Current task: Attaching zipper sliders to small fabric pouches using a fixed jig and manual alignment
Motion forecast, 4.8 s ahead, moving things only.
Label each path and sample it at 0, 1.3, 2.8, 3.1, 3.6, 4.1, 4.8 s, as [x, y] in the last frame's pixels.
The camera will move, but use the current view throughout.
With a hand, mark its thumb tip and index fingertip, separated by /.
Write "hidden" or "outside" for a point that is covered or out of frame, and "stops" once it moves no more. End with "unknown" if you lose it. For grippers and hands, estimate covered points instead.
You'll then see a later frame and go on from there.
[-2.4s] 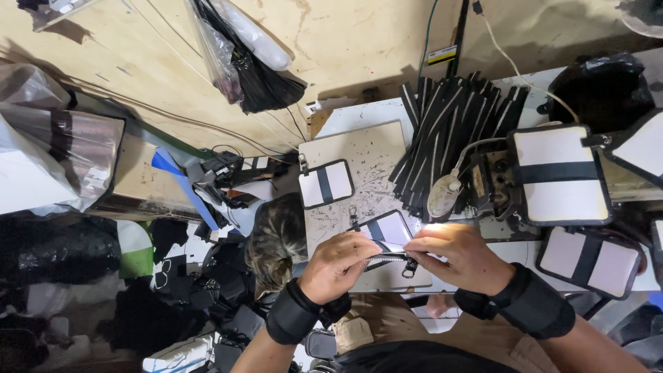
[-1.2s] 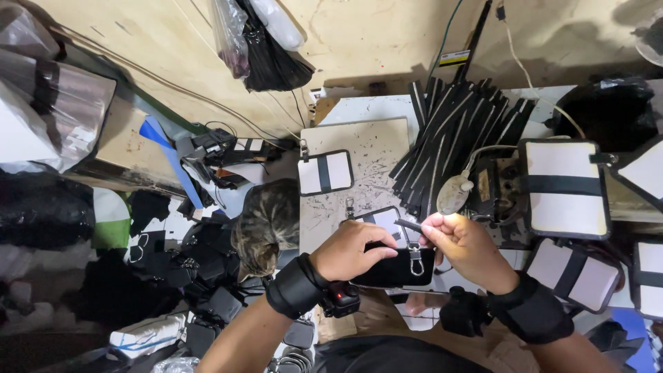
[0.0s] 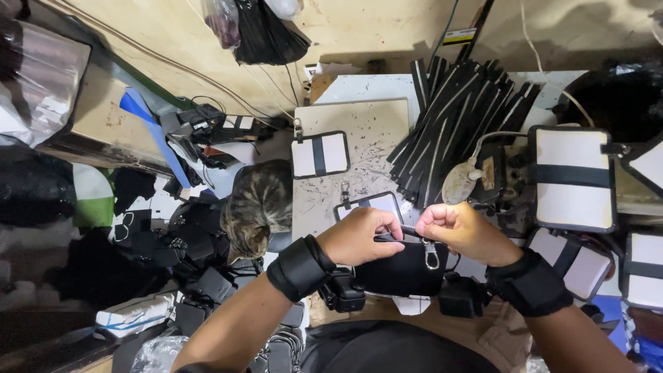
black zippered pouch panel with metal clasp: [401, 268] [404, 269] [414, 260] [409, 265] stops
left hand: [401, 247]/[400, 239] [403, 245]/[411, 236] [413, 242]/[407, 240] [411, 241]/[408, 234] [411, 242]/[408, 234] [413, 239]/[413, 220] [411, 237]/[417, 232]
right hand: [420, 231]/[425, 237] [415, 237]/[423, 242] [421, 236]/[433, 255] [421, 240]/[429, 251] [424, 240]/[430, 246] [423, 241]/[425, 242] [430, 232]/[421, 229]

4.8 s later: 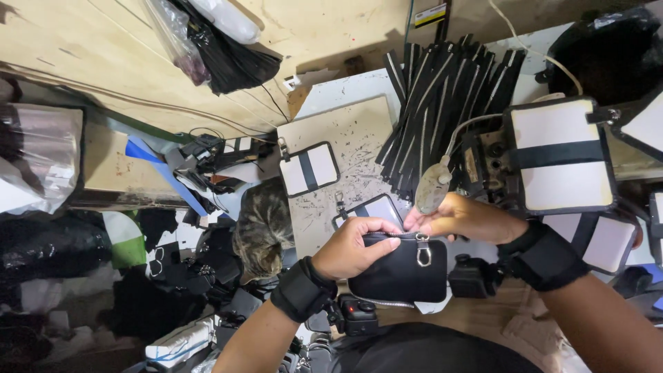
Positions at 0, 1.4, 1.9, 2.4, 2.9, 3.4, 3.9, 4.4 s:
left hand: [398, 242]/[405, 235] [389, 236]/[388, 235] [382, 246]/[383, 239] [388, 249]/[388, 243] stops
right hand: [419, 232]/[412, 230] [415, 240]/[437, 250] [426, 222]/[431, 233] [418, 228]/[460, 230] [416, 226]/[460, 229] [426, 230]/[430, 240] [411, 247]/[421, 241] [409, 249]/[414, 247]

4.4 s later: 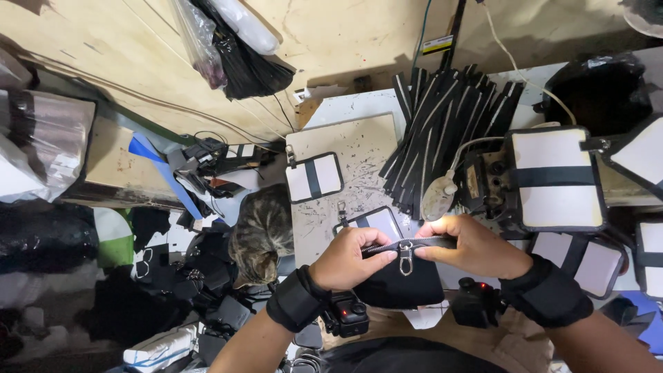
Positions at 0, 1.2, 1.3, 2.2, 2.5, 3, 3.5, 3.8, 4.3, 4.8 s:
black zippered pouch panel with metal clasp: [400, 277] [417, 281] [416, 278] [418, 284] [417, 277] [411, 263] stops
left hand: [390, 254]/[393, 248] [412, 258]/[411, 258] [408, 255]/[407, 258] [406, 260]/[403, 262] [404, 251]/[404, 251] [402, 241]/[399, 234] [392, 231]/[392, 242] [391, 241]/[394, 233] [396, 247]/[395, 239] [398, 241]/[389, 246]
right hand: [412, 254]/[417, 253] [420, 249]/[425, 260] [418, 251]/[424, 253] [417, 255]/[415, 256] [415, 251]/[411, 239] [417, 240]/[433, 252] [420, 238]/[447, 250] [422, 233]/[445, 247] [423, 237]/[439, 251] [420, 241]/[442, 252]

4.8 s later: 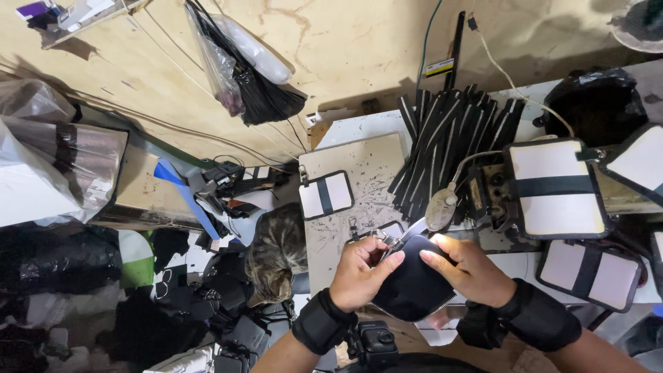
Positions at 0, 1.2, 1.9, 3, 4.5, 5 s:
black zippered pouch panel with metal clasp: [411, 278] [413, 274] [401, 275] [395, 289] [397, 279] [398, 281]
left hand: [402, 254]/[394, 259] [401, 241]/[398, 245] [399, 250]/[394, 242] [393, 264]/[393, 257] [397, 264]/[393, 255] [396, 257]/[394, 250]
right hand: [423, 254]/[446, 265] [422, 249]/[430, 255] [413, 254]/[439, 264] [408, 253]/[414, 251] [417, 253]/[404, 239] [417, 245]/[416, 244]

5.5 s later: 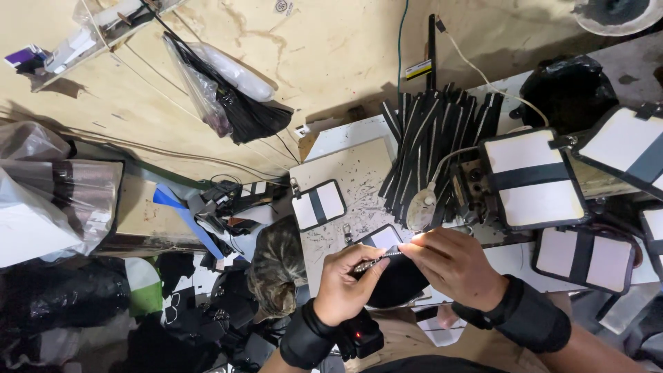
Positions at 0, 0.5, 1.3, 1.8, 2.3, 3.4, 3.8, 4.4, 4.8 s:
black zippered pouch panel with metal clasp: [392, 278] [393, 269] [394, 261] [394, 263] [396, 270] stops
right hand: [408, 255]/[402, 249] [409, 255]/[402, 247] [408, 256]/[405, 252] [407, 260]/[406, 257] [408, 272]/[403, 262] [409, 270]/[403, 263] [409, 273]/[403, 264] stops

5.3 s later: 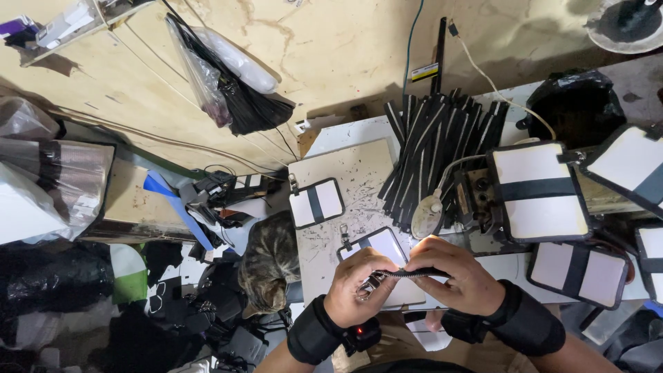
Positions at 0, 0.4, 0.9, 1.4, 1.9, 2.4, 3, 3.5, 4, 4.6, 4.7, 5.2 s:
black zippered pouch panel with metal clasp: [403, 274] [404, 274] [401, 278] [400, 277] [402, 278] [395, 239] [397, 234] [395, 249] [389, 280] [393, 290] stops
left hand: [396, 274]/[397, 270] [399, 274]/[396, 269] [392, 278]/[393, 277] [392, 275]/[391, 269] [393, 277]/[392, 271] [376, 262]/[369, 263] [375, 260]/[373, 261] [371, 254]/[377, 257] [376, 238]/[381, 236] [383, 249]/[389, 249] stops
right hand: [415, 278]/[405, 271] [412, 277]/[407, 271] [412, 279]/[404, 275] [409, 282]/[402, 274] [410, 282]/[400, 275] [420, 256]/[416, 263] [417, 258]/[410, 259] [410, 267]/[409, 265] [404, 250]/[399, 250] stops

